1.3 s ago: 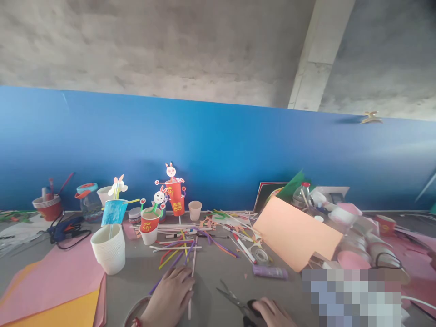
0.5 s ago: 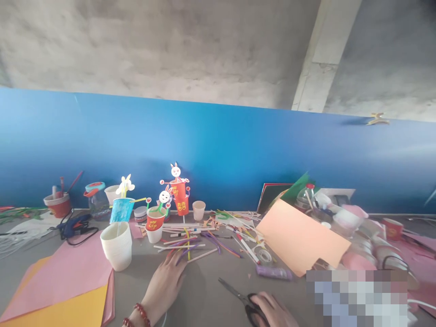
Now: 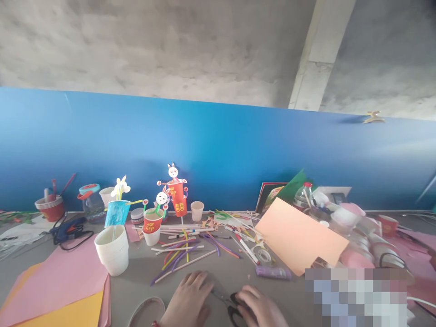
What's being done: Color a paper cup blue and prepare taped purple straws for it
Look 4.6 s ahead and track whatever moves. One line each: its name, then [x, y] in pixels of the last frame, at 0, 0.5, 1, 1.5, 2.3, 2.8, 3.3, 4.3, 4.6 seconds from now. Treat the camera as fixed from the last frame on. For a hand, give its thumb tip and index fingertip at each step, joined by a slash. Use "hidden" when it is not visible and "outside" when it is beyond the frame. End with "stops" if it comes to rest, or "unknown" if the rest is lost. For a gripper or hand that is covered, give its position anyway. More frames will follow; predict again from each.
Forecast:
left hand: [204, 312]/[217, 286] [206, 302]/[214, 300] [208, 307]/[214, 303] [213, 297]/[218, 285] [197, 275]/[196, 293] [216, 275]/[222, 280] [212, 268]/[213, 284] [165, 256]/[167, 262] [172, 264]/[177, 261]

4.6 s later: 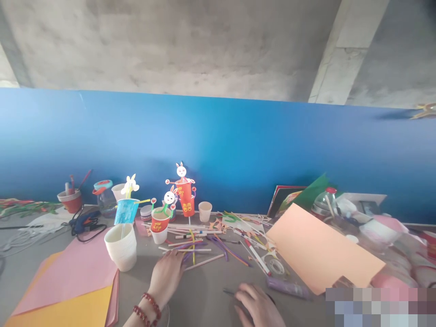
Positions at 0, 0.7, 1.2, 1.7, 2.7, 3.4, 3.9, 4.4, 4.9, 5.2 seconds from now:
purple straw: [186, 258] [208, 270] [219, 279] [223, 284] [212, 281] [210, 286] [209, 289] [209, 289] [213, 296] [216, 302]
left hand: [178, 265]/[183, 262] [197, 269]/[202, 274] [208, 279]/[212, 285] [213, 286]/[213, 294] [209, 276]/[209, 283] [205, 273]/[204, 286] [206, 275]/[204, 287] [208, 276]/[206, 287] [212, 282]/[208, 295] [212, 281]/[210, 295]
right hand: [245, 304]/[235, 301] [215, 287]/[214, 270] [222, 278]/[216, 277] [229, 282]/[223, 280] [219, 287]/[215, 287] [214, 288]/[213, 306] [210, 293]/[209, 303] [213, 293]/[211, 298] [212, 294]/[217, 307] [215, 288]/[217, 306]

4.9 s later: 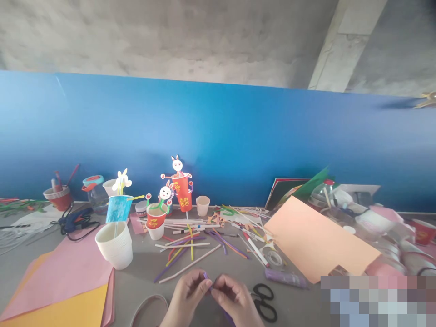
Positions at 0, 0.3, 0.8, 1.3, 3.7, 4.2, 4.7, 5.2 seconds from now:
purple straw: [213, 291] [216, 297] [217, 298] [193, 264] [196, 241] hidden hidden hidden
small white paper cup: [202, 205] [202, 205] [202, 205] [202, 205] [202, 205] [201, 205] [214, 204] [211, 271]
left hand: [211, 278]/[207, 290] [211, 277]/[209, 290] [210, 277]/[210, 291] [179, 256]/[177, 242] [211, 266]/[214, 257] unknown
right hand: [211, 289]/[216, 301] [214, 283]/[216, 300] [212, 287]/[216, 302] [225, 274]/[224, 265] [215, 234]/[211, 233] [199, 206]/[200, 201] [218, 209]/[218, 213] [238, 296]/[223, 277]

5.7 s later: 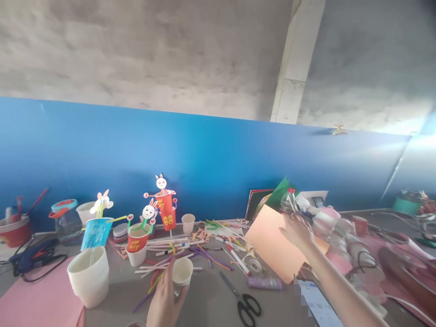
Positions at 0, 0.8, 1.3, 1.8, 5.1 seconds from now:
small white paper cup: [182, 274] [172, 269] stops
peach paper sheet: [281, 242] [239, 253] [214, 298] outside [222, 285]
left hand: [180, 282]/[176, 260] [196, 292]/[193, 268] [192, 304]/[196, 294] [177, 320]/[178, 290] unknown
right hand: [277, 221]/[280, 215] [255, 295]/[240, 287] [254, 294]/[255, 267] outside/[245, 311] [234, 209]/[235, 206]

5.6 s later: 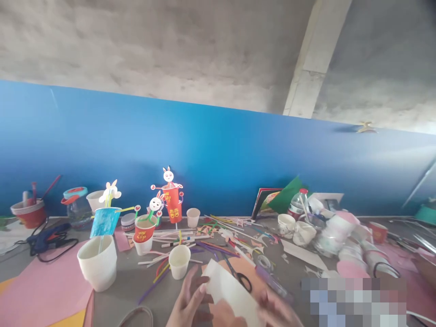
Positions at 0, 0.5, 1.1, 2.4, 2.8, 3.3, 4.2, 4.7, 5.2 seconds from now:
small white paper cup: [179, 262] [179, 262] [179, 262] [247, 325] outside outside [221, 288] [223, 289] [224, 290]
curved white paper template: [232, 291] [229, 309] [223, 299] [250, 305] stops
left hand: [199, 286]/[201, 269] outside [214, 322]/[220, 309] outside outside outside/[249, 298] [217, 299]/[220, 271] [220, 301]/[225, 272] [221, 302]/[226, 274]
right hand: [254, 300]/[260, 307] [254, 309]/[250, 305] [236, 282]/[229, 276] outside/[241, 287] outside/[244, 298] outside/[245, 297] outside stops

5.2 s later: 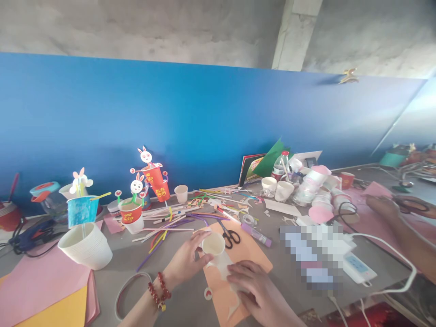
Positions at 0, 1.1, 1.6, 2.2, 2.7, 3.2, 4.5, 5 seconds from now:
left hand: [211, 256]/[215, 234] [212, 257]/[215, 236] [209, 260]/[215, 237] [211, 263]/[215, 238] [219, 259]/[217, 235] unknown
right hand: [244, 293]/[226, 283] [247, 265]/[234, 260] [231, 207]/[233, 207] [221, 218]/[223, 220] [187, 215]/[187, 212] [193, 215]/[193, 211] [191, 202]/[192, 198] [182, 206]/[182, 202]

